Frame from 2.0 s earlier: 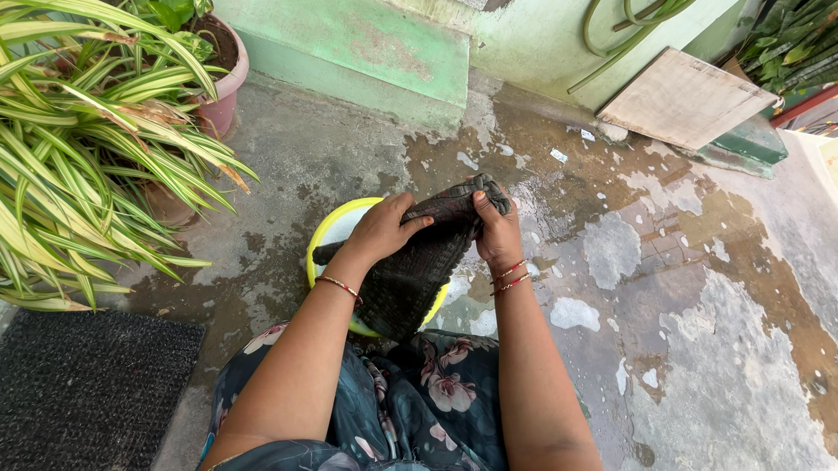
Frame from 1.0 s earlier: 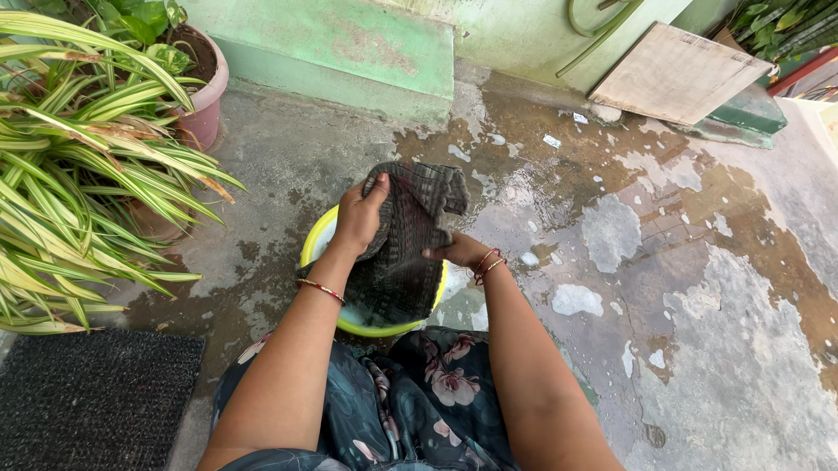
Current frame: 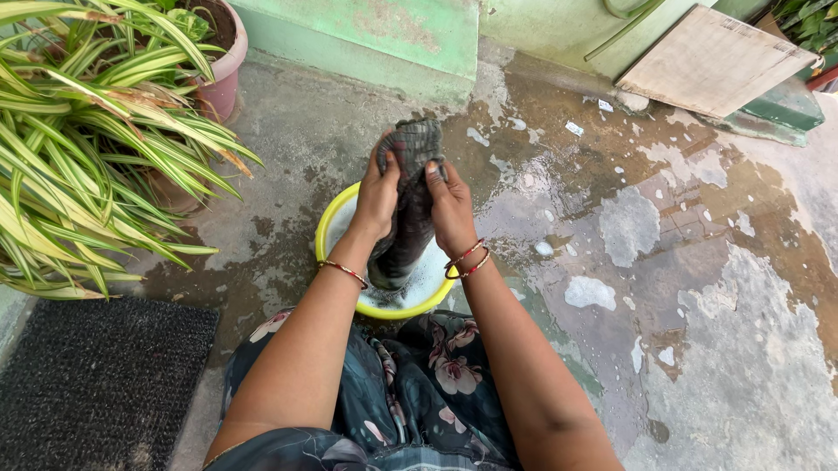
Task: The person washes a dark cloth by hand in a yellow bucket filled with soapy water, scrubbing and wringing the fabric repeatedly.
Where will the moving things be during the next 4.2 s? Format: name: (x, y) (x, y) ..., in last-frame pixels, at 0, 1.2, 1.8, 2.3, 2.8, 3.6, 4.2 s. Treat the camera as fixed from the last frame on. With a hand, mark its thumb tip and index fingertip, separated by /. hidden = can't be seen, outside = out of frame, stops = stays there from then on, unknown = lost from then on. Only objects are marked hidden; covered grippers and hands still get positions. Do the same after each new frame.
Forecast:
dark grey patterned cloth: (410, 203) (418, 223) (415, 217) (444, 234) (437, 234) (437, 226) hidden
left hand: (394, 154)/(394, 132) (415, 193)/(413, 183) (398, 175)/(392, 158) (404, 175)/(393, 157) (404, 176)/(394, 159) (412, 188)/(400, 173) (407, 185)/(394, 165)
right hand: (430, 166)/(418, 159) (408, 205)/(416, 197) (397, 219)/(412, 205) (431, 240)/(483, 246) (426, 258)/(425, 233) (422, 255)/(420, 240) (428, 257)/(425, 258)

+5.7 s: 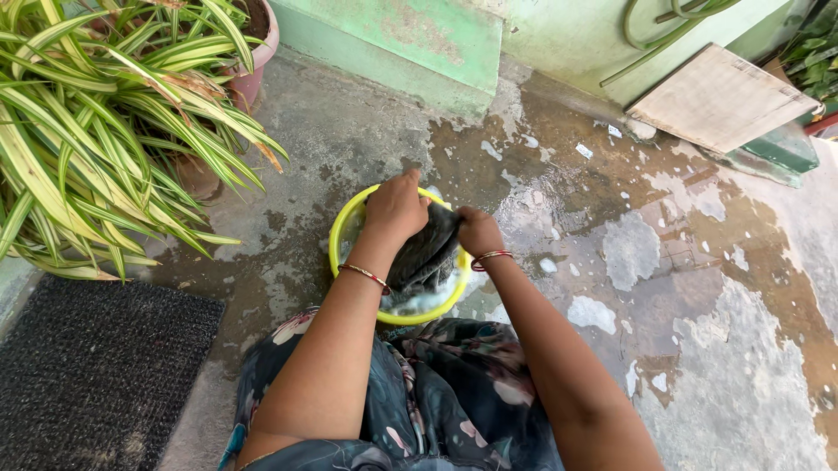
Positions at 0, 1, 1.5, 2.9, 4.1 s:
dark grey patterned cloth: (427, 249) (431, 229) (439, 250) (437, 229) (429, 243)
left hand: (425, 200)/(414, 178) (420, 182)/(417, 175) (467, 190)/(467, 192) (446, 170)/(458, 200) (427, 160)/(457, 179)
right hand: (466, 222)/(455, 214) (472, 231)/(469, 217) (466, 238)/(476, 196) (459, 194)/(442, 195) (446, 204)/(435, 191)

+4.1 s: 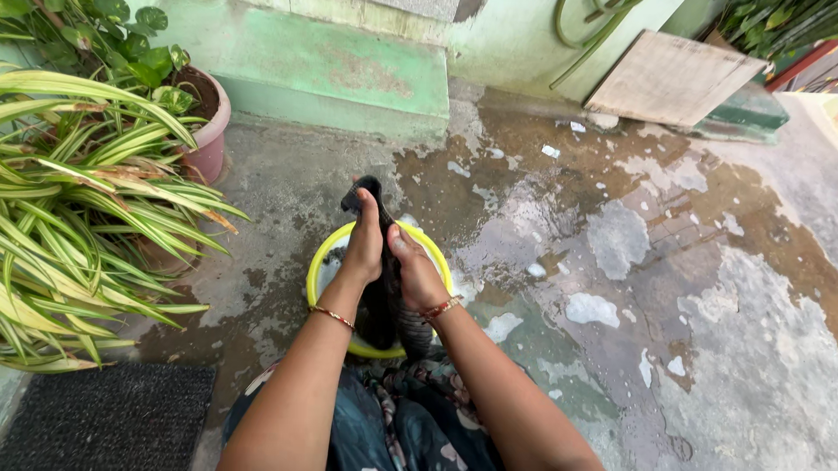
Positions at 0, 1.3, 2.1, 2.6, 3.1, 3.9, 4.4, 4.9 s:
dark grey patterned cloth: (386, 275) (383, 290) (407, 278) (408, 279) (408, 278) (395, 272) (404, 282) (398, 272)
left hand: (370, 197)/(405, 209) (351, 199)/(390, 215) (396, 219)/(430, 227) (399, 221)/(433, 225) (394, 217)/(430, 224) (403, 214)/(404, 218) (415, 233)/(403, 233) (383, 210)/(385, 203)
right hand: (395, 235)/(384, 225) (388, 239)/(378, 213) (426, 215)/(415, 193) (428, 215)/(421, 191) (428, 217)/(418, 194) (420, 225)/(403, 214) (427, 236)/(428, 240) (442, 223)/(434, 227)

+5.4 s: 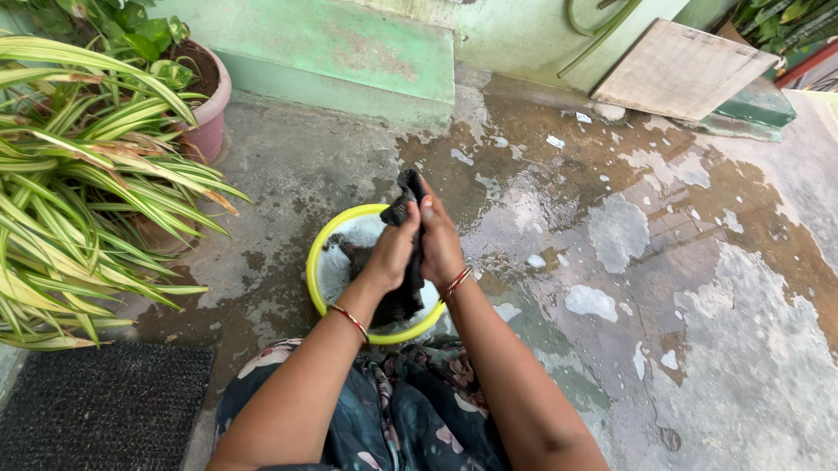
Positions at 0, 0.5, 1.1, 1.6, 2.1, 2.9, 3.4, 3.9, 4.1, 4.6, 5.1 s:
dark grey patterned cloth: (409, 255) (401, 262) (389, 261) (386, 261) (387, 263) (403, 267) (402, 269) (400, 267) (403, 240) (407, 259) (402, 263)
left hand: (411, 205)/(431, 223) (389, 202)/(417, 209) (370, 187)/(396, 204) (368, 189)/(399, 197) (371, 190)/(399, 195) (402, 202)/(429, 212) (401, 203)/(428, 211) (398, 193)/(418, 208) (414, 210)/(433, 219) (408, 211)/(428, 214) (403, 201)/(425, 211)
right hand: (426, 198)/(414, 179) (416, 213)/(412, 201) (401, 224)/(390, 206) (400, 222)/(390, 202) (404, 216)/(393, 194) (429, 211)/(416, 190) (420, 213)/(410, 190) (418, 210)/(406, 194) (425, 207)/(415, 188) (430, 204)/(420, 187) (420, 207)/(416, 190)

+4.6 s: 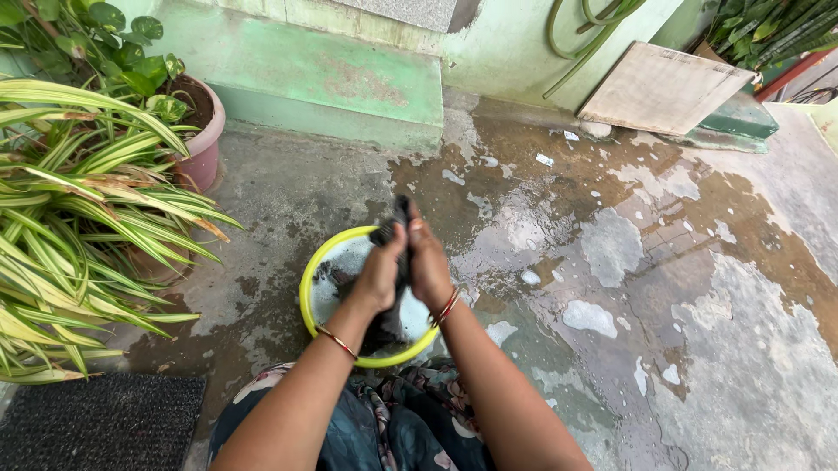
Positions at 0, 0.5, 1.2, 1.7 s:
left hand: (395, 227)/(416, 229) (391, 217)/(413, 226) (410, 229)/(412, 245) (413, 240)/(402, 231)
right hand: (417, 220)/(407, 203) (408, 223)/(404, 206) (435, 208)/(418, 204) (419, 219)/(412, 213)

